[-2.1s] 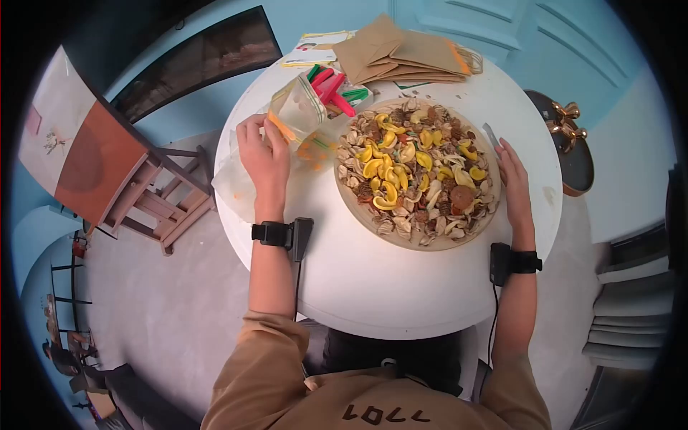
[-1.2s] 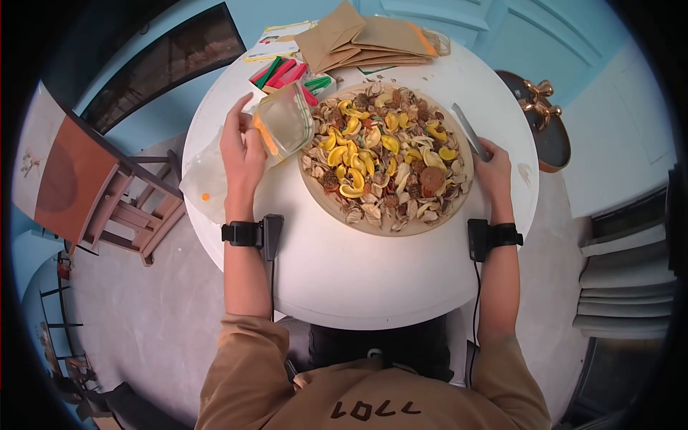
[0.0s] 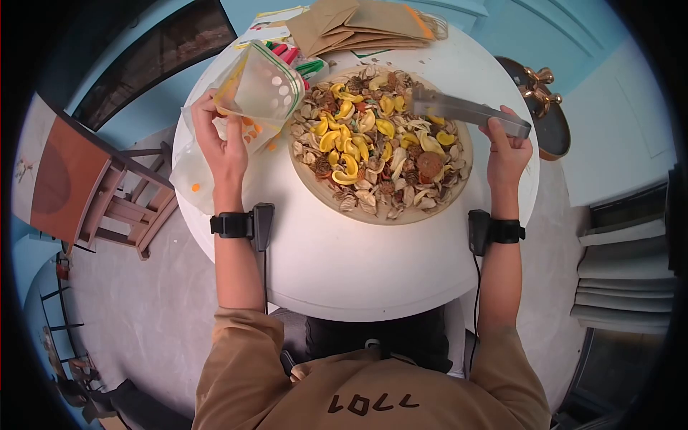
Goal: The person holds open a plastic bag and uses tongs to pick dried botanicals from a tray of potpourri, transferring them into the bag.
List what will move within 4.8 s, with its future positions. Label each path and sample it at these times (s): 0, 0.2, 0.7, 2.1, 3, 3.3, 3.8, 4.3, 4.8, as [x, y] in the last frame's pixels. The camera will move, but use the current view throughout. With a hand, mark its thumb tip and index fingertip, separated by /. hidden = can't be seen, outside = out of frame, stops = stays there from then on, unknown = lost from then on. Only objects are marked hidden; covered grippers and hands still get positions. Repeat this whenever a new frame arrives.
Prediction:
clear zip bag with orange dots: [256, 99] [262, 94] [292, 104] [299, 125] [294, 131] [300, 131] stops
metal tongs: [471, 112] [470, 119] [496, 144] [480, 154] [419, 85] [429, 79] [413, 77] [425, 69] [395, 76]
left hand: [230, 111]/[226, 98] [239, 106]/[231, 98] [261, 113]/[253, 101] [275, 125]/[271, 113] [276, 128]/[271, 119] [277, 130]/[273, 116] [276, 132]/[272, 114] [281, 133]/[276, 114] [271, 133]/[271, 97]
right hand: [492, 119]/[500, 105] [495, 118]/[499, 103] [531, 130]/[526, 116] [458, 151]/[482, 142] [396, 85]/[415, 80] [404, 80]/[420, 72] [382, 88]/[400, 80] [406, 54]/[417, 63] [351, 81]/[367, 83]

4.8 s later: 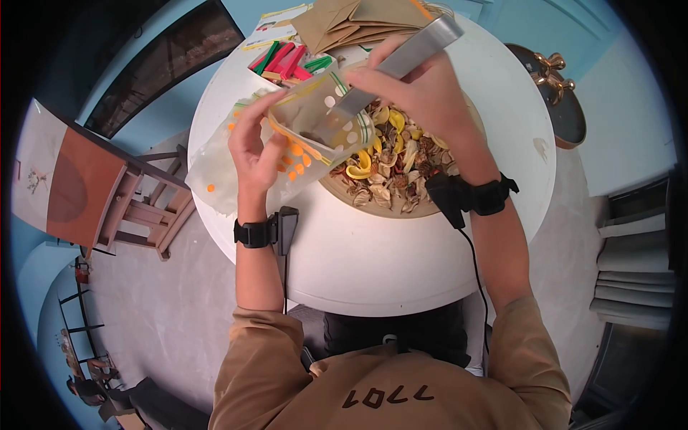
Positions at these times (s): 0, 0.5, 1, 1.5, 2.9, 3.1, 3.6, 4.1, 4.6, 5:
clear zip bag with orange dots: [313, 128] [269, 111] [282, 115] [300, 131] [322, 141] stops
metal tongs: [396, 67] [392, 93] [374, 102] [422, 65] [454, 79] [424, 72] [449, 83] [420, 96] [446, 73] [414, 72]
left hand: [280, 131]/[277, 96] [230, 137]/[223, 103] [244, 139]/[239, 102] [265, 138]/[268, 118] [309, 153]/[301, 135] [314, 156]/[307, 139] [303, 151]/[290, 135] stops
right hand: [354, 75]/[370, 76] [353, 120]/[370, 105] [344, 131]/[362, 119] [411, 50]/[415, 49] [429, 87]/[431, 83] [395, 75]/[396, 71] [419, 105]/[418, 92] [396, 121]/[395, 113] [420, 77]/[421, 72] [377, 79]/[377, 71]

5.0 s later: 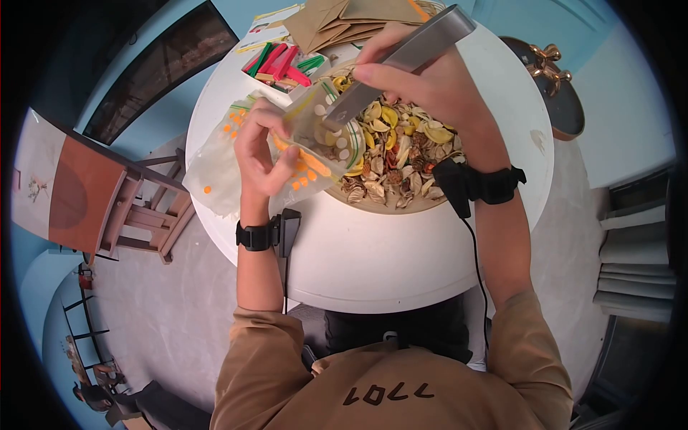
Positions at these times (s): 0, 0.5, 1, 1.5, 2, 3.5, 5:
clear zip bag with orange dots: [315, 141] [307, 133] [298, 127] [302, 129] [305, 131] stops
metal tongs: [398, 67] [450, 77] [444, 81] [437, 88] [457, 72] [426, 67] [428, 59]
left hand: [297, 149]/[283, 134] [283, 143]/[267, 132] [269, 140]/[253, 130] [274, 140]/[258, 129] [280, 140]/[263, 131] [276, 142]/[262, 132] [282, 145]/[268, 133]
right hand: [360, 76]/[361, 68] [425, 96]/[424, 85] [422, 103]/[421, 94] [417, 112]/[416, 100] [430, 84]/[432, 76] [399, 76]/[400, 71] [397, 66]/[398, 59]

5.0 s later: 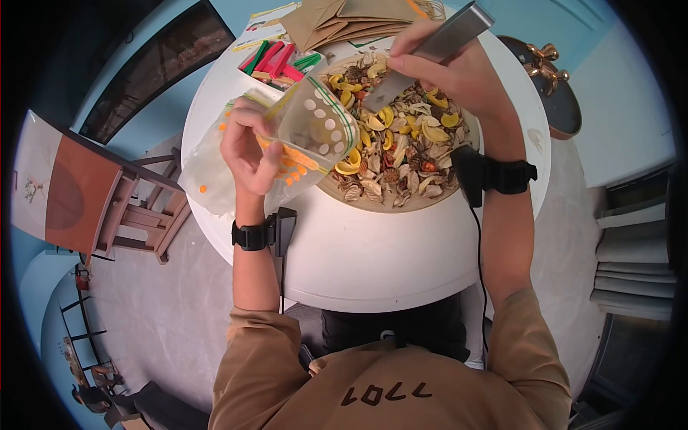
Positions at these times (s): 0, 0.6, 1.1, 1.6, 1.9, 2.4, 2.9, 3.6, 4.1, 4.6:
metal tongs: [427, 57] [431, 46] [450, 44] [453, 49] [463, 41] [400, 56] [421, 46] [457, 47] [461, 47] [463, 48]
right hand: [395, 63]/[396, 56] [403, 47]/[404, 42] [427, 42]/[431, 38] [432, 47]/[436, 43] [440, 35]/[442, 32] [375, 51]/[375, 46] [393, 36]/[395, 33] [439, 42]/[443, 40] stops

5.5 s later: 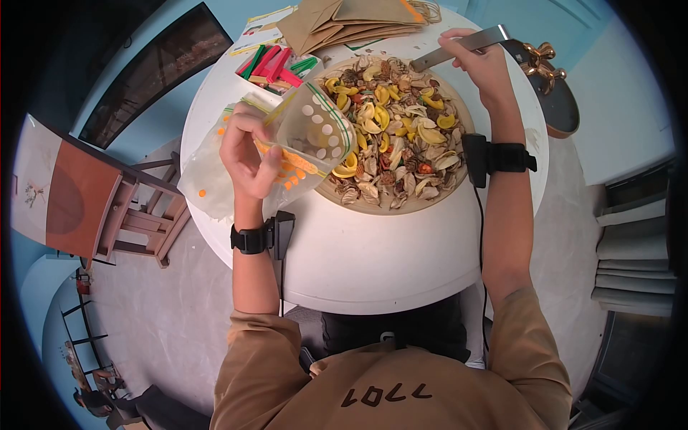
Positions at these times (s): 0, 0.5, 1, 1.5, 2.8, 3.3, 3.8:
metal tongs: [459, 47] [381, 64] [435, 42] [444, 49] stops
right hand: [440, 42]/[442, 39] [354, 64]/[353, 56] [420, 37]/[417, 26] [429, 45]/[429, 32] [421, 73]/[426, 62] [419, 60]/[422, 53] [427, 56]/[425, 48]

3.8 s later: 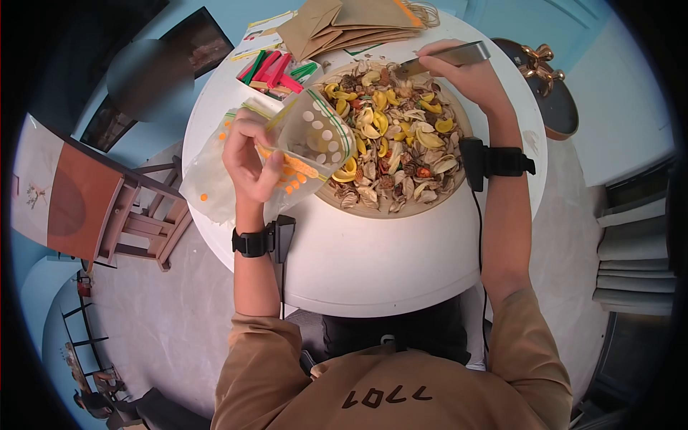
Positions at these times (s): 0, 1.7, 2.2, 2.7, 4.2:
metal tongs: [441, 59] [453, 63] [446, 66] [393, 75] [451, 65]
right hand: [424, 61]/[423, 53] [435, 64]/[434, 59] [430, 66]/[428, 63] [381, 68]/[369, 59] [438, 63]/[434, 58]

